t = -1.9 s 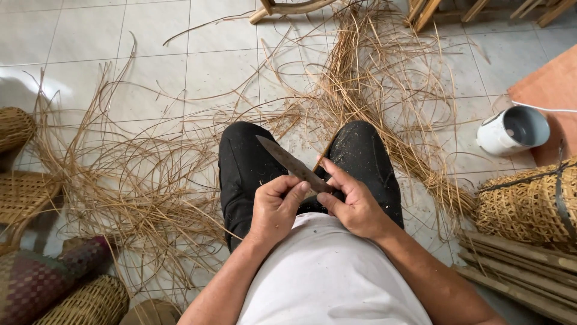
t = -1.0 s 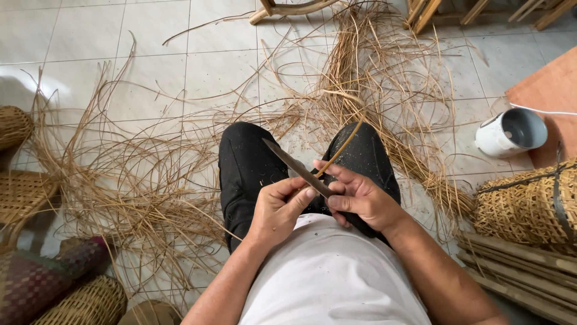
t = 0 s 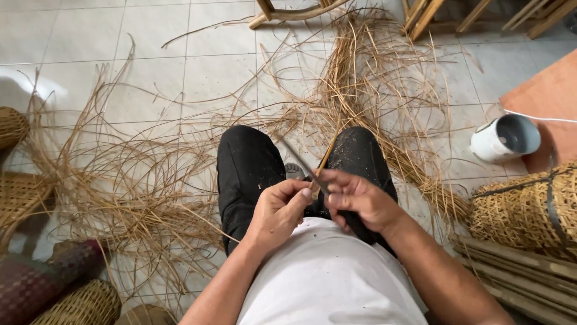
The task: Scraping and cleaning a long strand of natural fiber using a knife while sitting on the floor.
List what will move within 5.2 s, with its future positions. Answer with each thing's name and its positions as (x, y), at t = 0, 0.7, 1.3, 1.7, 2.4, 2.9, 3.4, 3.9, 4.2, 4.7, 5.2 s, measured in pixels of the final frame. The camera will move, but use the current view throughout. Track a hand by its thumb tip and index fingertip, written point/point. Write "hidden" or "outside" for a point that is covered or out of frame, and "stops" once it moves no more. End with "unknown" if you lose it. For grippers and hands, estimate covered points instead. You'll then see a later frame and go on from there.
knife with black handle: (323, 188) (333, 185) (343, 189) (321, 195) (368, 154) (327, 185) (360, 159) (329, 195) (361, 153) (360, 161) (328, 191)
long rattan fiber strand: (324, 162) (323, 170) (317, 169) (325, 174) (322, 168) (329, 169) (326, 169) (322, 170) (327, 175) (327, 174) (322, 171)
left hand: (308, 193)/(317, 189) (306, 197)/(311, 200) (302, 195)/(307, 195) (305, 196)/(308, 192) (302, 197)/(307, 195) (311, 201)/(317, 194) (306, 197)/(311, 197) (307, 197)/(311, 195) (309, 202)/(318, 198) (306, 198)/(309, 196) (305, 197)/(313, 192)
right hand: (334, 199)/(319, 174) (337, 201)/(319, 171) (347, 198)/(325, 174) (335, 209)/(315, 180) (368, 165)/(348, 142) (339, 197)/(321, 174) (361, 168)/(347, 138) (338, 206)/(318, 183) (364, 159)/(349, 136) (360, 169)/(344, 140) (334, 204)/(314, 175)

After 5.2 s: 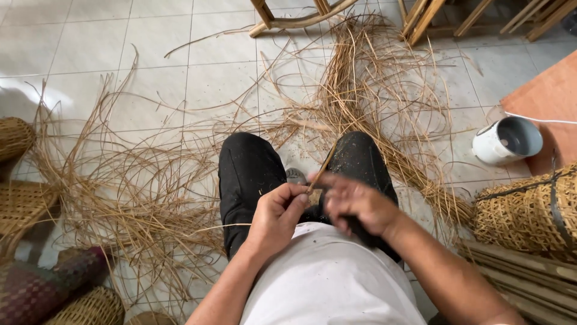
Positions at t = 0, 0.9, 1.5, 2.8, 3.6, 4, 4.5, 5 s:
knife with black handle: (326, 192) (312, 195) (311, 196) (314, 194) (354, 160) (346, 177) (316, 194) (320, 189)
right hand: (332, 205)/(313, 176) (320, 211)/(312, 169) (320, 212)/(312, 170) (322, 210)/(315, 170) (353, 169)/(340, 139) (346, 190)/(327, 166) (327, 207)/(308, 177) (329, 200)/(309, 172)

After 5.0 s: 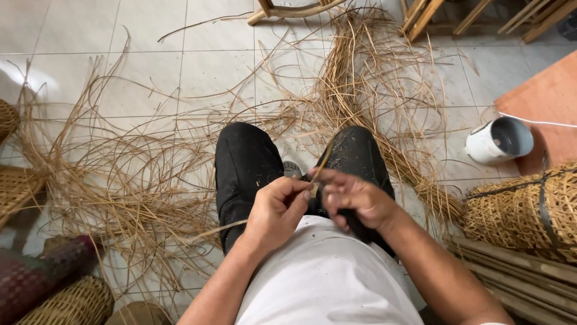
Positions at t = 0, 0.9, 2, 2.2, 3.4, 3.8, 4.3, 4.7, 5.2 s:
knife with black handle: (323, 187) (368, 155) (353, 173) (316, 197) (364, 157) (339, 176) (323, 191) (323, 194) (317, 189)
long rattan fiber strand: (321, 166) (325, 170) (326, 172) (332, 173) (330, 170) (331, 171) (332, 159) (332, 164) (327, 166)
right hand: (332, 199)/(313, 170) (367, 162)/(351, 133) (350, 177)/(336, 152) (332, 201)/(316, 172) (364, 165)/(350, 137) (345, 187)/(329, 158) (329, 202)/(317, 174) (328, 206)/(320, 166) (323, 205)/(321, 167)

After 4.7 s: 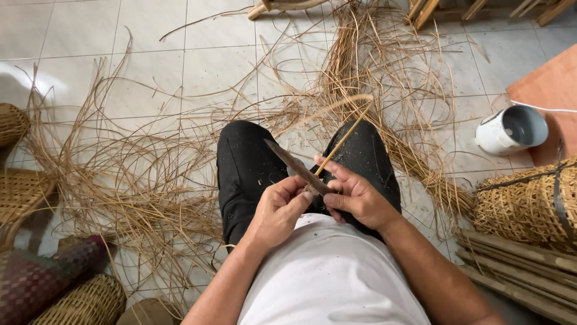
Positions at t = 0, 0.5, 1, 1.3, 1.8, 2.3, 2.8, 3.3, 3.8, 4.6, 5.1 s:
knife with black handle: (321, 188) (315, 183) (316, 189) (314, 191) (315, 186) (328, 180) (360, 149) (347, 166) (330, 182) (365, 148) (353, 163)
left hand: (312, 194)/(320, 189) (309, 190)/(312, 194) (309, 191)/(315, 190) (318, 193)/(322, 187) (305, 187)/(311, 184) (304, 191)/(310, 184) (304, 191)/(310, 186) (300, 191)/(308, 190) (303, 191)/(309, 191) (300, 193)/(305, 186) (303, 194)/(309, 193)
right hand: (327, 200)/(318, 160) (322, 199)/(318, 160) (323, 204)/(318, 161) (323, 205)/(310, 167) (322, 200)/(309, 163) (334, 192)/(316, 166) (359, 150)/(346, 126) (340, 172)/(321, 148) (337, 195)/(318, 165) (362, 154)/(347, 127) (350, 168)/(328, 144)

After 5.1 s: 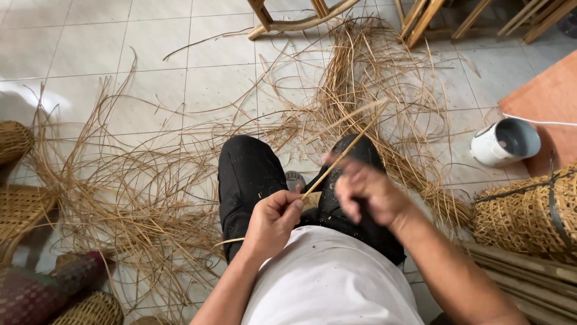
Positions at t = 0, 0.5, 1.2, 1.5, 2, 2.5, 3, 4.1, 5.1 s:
knife with black handle: (350, 176) (314, 203) (352, 179) (376, 156) (372, 162) (332, 197) (347, 186) (343, 193) (329, 198)
left hand: (301, 207)/(307, 205) (300, 204)/(306, 205) (299, 202)/(303, 197) (297, 206)/(301, 201) (300, 204)/(307, 206) (304, 206)/(309, 206) (303, 208)/(309, 202) (301, 201)/(307, 205) (310, 199)/(316, 197)
right hand: (347, 181)/(326, 157) (329, 214)/(309, 187) (349, 185)/(330, 156) (374, 154)/(362, 128) (367, 169)/(352, 135) (335, 207)/(315, 178) (344, 189)/(328, 166) (337, 200)/(322, 172) (337, 209)/(316, 180)

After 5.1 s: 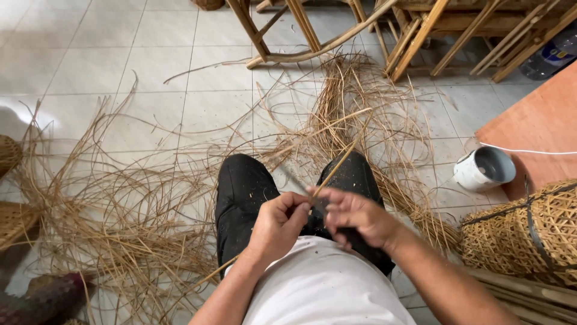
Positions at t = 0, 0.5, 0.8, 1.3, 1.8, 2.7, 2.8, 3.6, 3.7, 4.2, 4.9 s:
knife with black handle: (323, 208) (334, 188) (326, 195) (333, 189) (311, 204) (308, 207) (310, 203) (313, 211) (323, 204) (360, 169) (340, 194)
long rattan fiber strand: (328, 178) (339, 166) (333, 175) (327, 175) (318, 180) (323, 179) (325, 178) (329, 183) (328, 179) (320, 184) (321, 194)
left hand: (305, 208)/(311, 207) (300, 210)/(304, 212) (303, 208)/(307, 207) (301, 210)/(309, 204) (305, 208)/(313, 208) (311, 209)/(312, 209) (304, 208)/(304, 207) (302, 206)/(307, 208) (303, 206)/(309, 206) (301, 210)/(305, 207) (297, 213)/(301, 216)
right hand: (331, 218)/(310, 191) (340, 195)/(324, 174) (330, 212)/(312, 182) (339, 197)/(324, 168) (320, 217)/(307, 181) (315, 221)/(306, 190) (317, 218)/(311, 186) (323, 225)/(305, 193) (328, 213)/(313, 184) (359, 167)/(347, 149) (340, 202)/(320, 179)

